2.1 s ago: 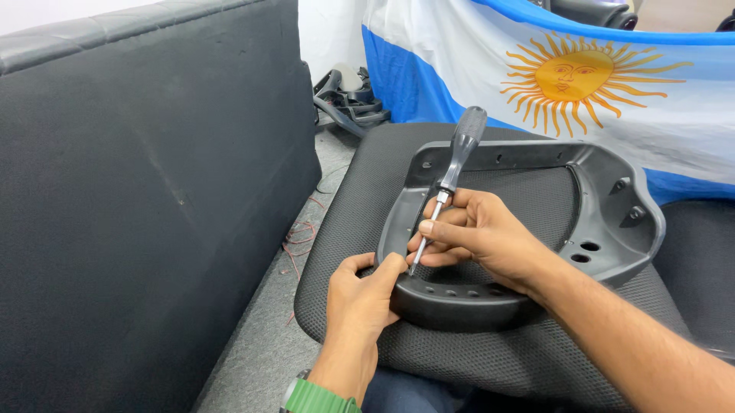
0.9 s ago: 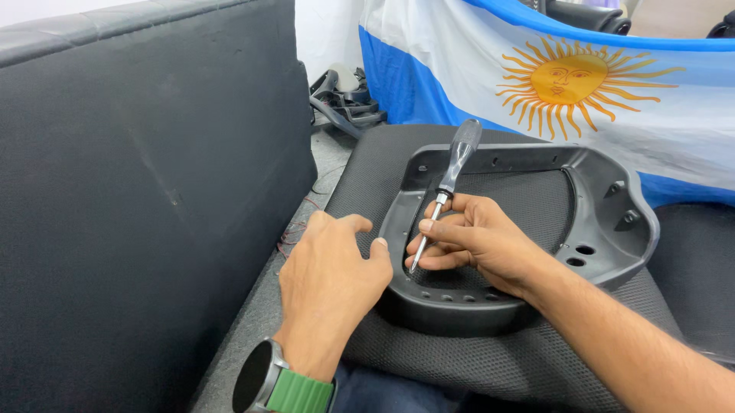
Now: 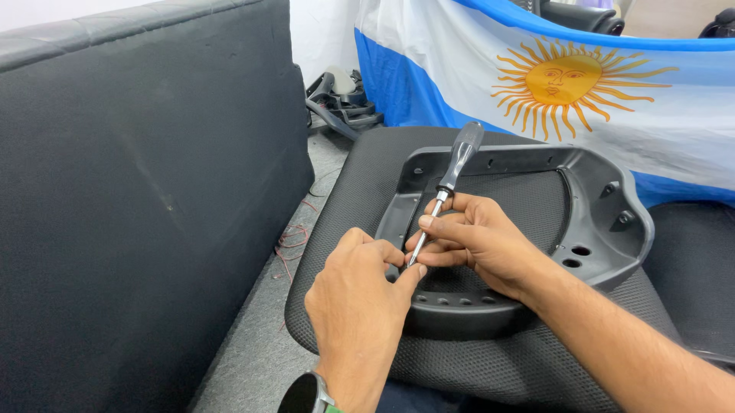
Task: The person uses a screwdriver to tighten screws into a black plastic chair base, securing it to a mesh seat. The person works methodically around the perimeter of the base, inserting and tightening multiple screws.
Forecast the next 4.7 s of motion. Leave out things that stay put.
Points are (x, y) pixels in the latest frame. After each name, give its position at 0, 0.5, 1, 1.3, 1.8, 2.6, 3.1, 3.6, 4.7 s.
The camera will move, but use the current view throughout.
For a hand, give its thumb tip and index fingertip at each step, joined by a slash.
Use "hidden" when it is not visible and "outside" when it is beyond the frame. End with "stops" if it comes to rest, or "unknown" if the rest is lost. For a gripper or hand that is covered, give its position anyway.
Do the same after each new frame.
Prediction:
black-handled screwdriver: (447, 186) (448, 185) (449, 177) (444, 175) (445, 171) (439, 176) stops
left hand: (421, 271)/(401, 261) (418, 265)/(400, 266) (419, 274)/(401, 274) (416, 273)/(400, 273) (419, 277)/(403, 272) (419, 282)/(404, 275) (416, 278)/(403, 270) (400, 278)/(398, 269) (402, 275)/(400, 271)
right hand: (427, 217)/(425, 220) (427, 215)/(425, 218) (430, 215)/(429, 207) (422, 221)/(425, 213) (419, 226)/(421, 211) (415, 232)/(417, 218) stops

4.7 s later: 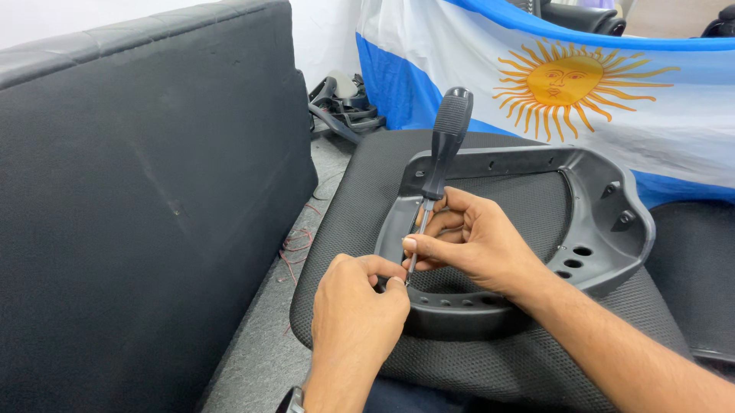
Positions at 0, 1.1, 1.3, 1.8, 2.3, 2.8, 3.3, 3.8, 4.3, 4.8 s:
black-handled screwdriver: (435, 181) (446, 185) (444, 184) (439, 185) (438, 186) (440, 187) (443, 185) (446, 188) (459, 197) (453, 192)
left hand: (401, 276)/(400, 273) (400, 280)/(399, 273) (402, 282)/(399, 273) (419, 282)/(402, 277) (402, 277)/(405, 275) (400, 277)/(403, 269) (393, 275)/(404, 266) stops
right hand: (412, 239)/(422, 230) (409, 245)/(422, 231) (408, 249)/(424, 231) (414, 236)/(415, 228) (415, 240)/(422, 234) (412, 243)/(416, 234) (415, 235)/(424, 237) (413, 238)/(421, 237) (421, 242)/(417, 241) (412, 247)/(418, 250)

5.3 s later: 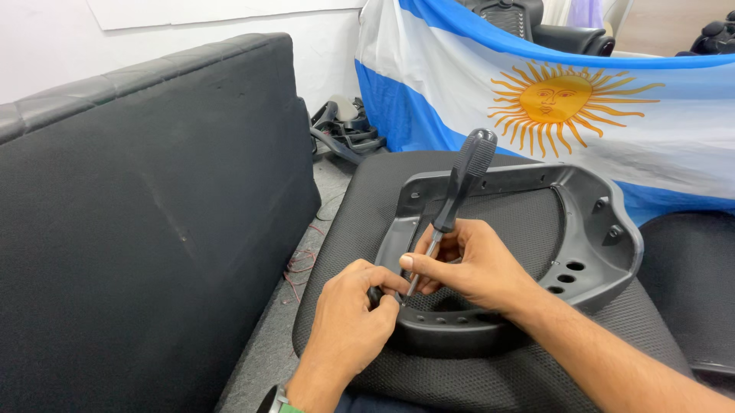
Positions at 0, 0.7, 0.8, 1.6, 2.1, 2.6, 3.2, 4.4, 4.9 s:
black-handled screwdriver: (448, 212) (453, 216) (452, 215) (431, 214) (432, 213) (435, 214) (424, 213) stops
left hand: (391, 297)/(406, 285) (392, 296)/(403, 291) (400, 297)/(404, 289) (411, 296)/(406, 290) stops
right hand: (407, 260)/(417, 264) (405, 269)/(419, 276) (402, 266)/(420, 275) (410, 263)/(417, 274) (409, 261)/(403, 262) (404, 266)/(422, 278) (406, 265)/(425, 272) stops

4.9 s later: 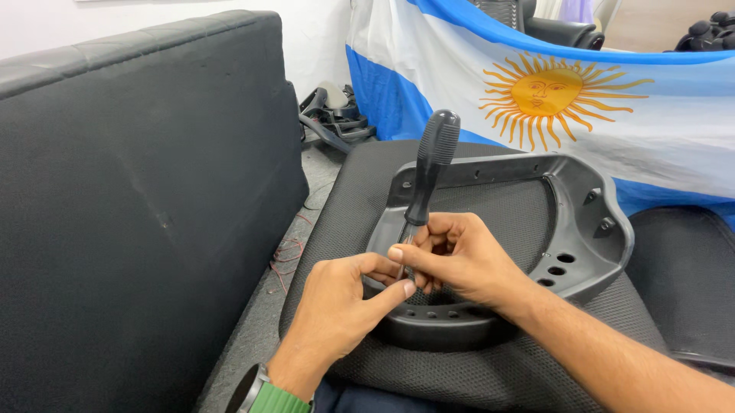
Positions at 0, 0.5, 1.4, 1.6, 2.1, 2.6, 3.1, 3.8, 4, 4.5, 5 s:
black-handled screwdriver: (420, 204) (427, 206) (412, 204) (418, 206) (422, 206) (414, 206) (415, 206) (462, 200) (466, 195) (486, 191) (465, 196)
left hand: (406, 287)/(397, 282) (403, 290)/(398, 277) (401, 281)/(403, 276) (404, 281)/(401, 277) (405, 281)/(401, 275) (402, 279)/(407, 282) (399, 280)/(399, 269) (380, 264)/(360, 272) (388, 282)/(352, 297) (388, 288)/(390, 303) (390, 290)/(380, 291)
right hand: (398, 251)/(414, 262) (399, 258)/(418, 270) (404, 248)/(401, 255) (398, 253)/(414, 259) (401, 251)/(406, 258) (400, 246)/(408, 261) (396, 253)/(406, 254) (417, 222)/(424, 237) (425, 215)/(431, 228) (437, 208)/(441, 223) (424, 220)/(431, 234)

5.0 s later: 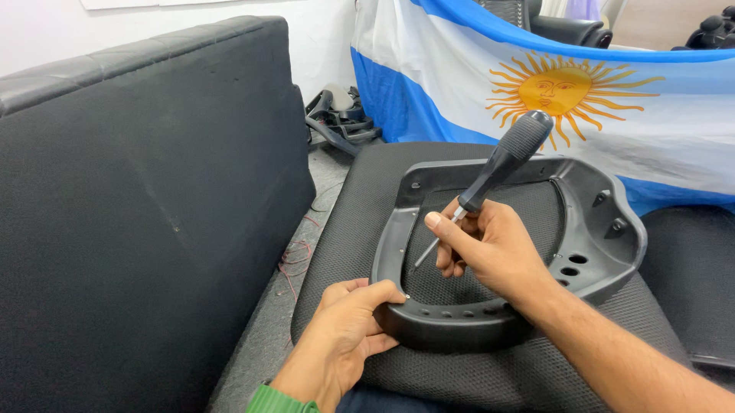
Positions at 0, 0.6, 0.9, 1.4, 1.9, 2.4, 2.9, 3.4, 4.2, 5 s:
black-handled screwdriver: (477, 195) (465, 200) (457, 204) (456, 202) (460, 206) (463, 208) (457, 206) (424, 199) (459, 207) (460, 211)
left hand: (400, 289)/(390, 290) (399, 291)/(397, 295) stops
right hand: (435, 218)/(442, 233) (425, 232)/(433, 243) (421, 238)/(429, 249) (420, 236)/(425, 247) (423, 235)/(428, 246) (430, 238)/(433, 249) (420, 245)/(425, 253) (403, 253)/(420, 263) (426, 257)/(413, 265) (414, 269)/(414, 267)

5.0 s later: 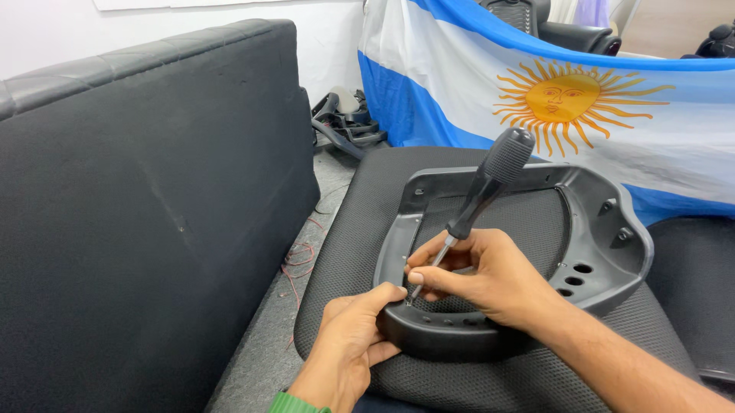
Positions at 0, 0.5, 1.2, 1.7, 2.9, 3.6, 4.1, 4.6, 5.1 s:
black-handled screwdriver: (465, 218) (473, 227) (467, 219) (462, 215) (450, 202) (462, 212) (482, 225) (479, 225) (487, 227)
left hand: (397, 286)/(405, 302) (396, 287)/(405, 302) (395, 288)/(403, 304) (395, 286)/(406, 299) (416, 302)/(413, 299) (413, 303)/(415, 306) stops
right hand: (418, 275)/(418, 273) (428, 277)/(422, 283) (419, 281)/(415, 276) (424, 276)/(417, 229) (428, 261)/(419, 237) (431, 272)/(425, 260) (442, 274)/(439, 237) (436, 278)/(436, 251) (435, 275)/(433, 221)

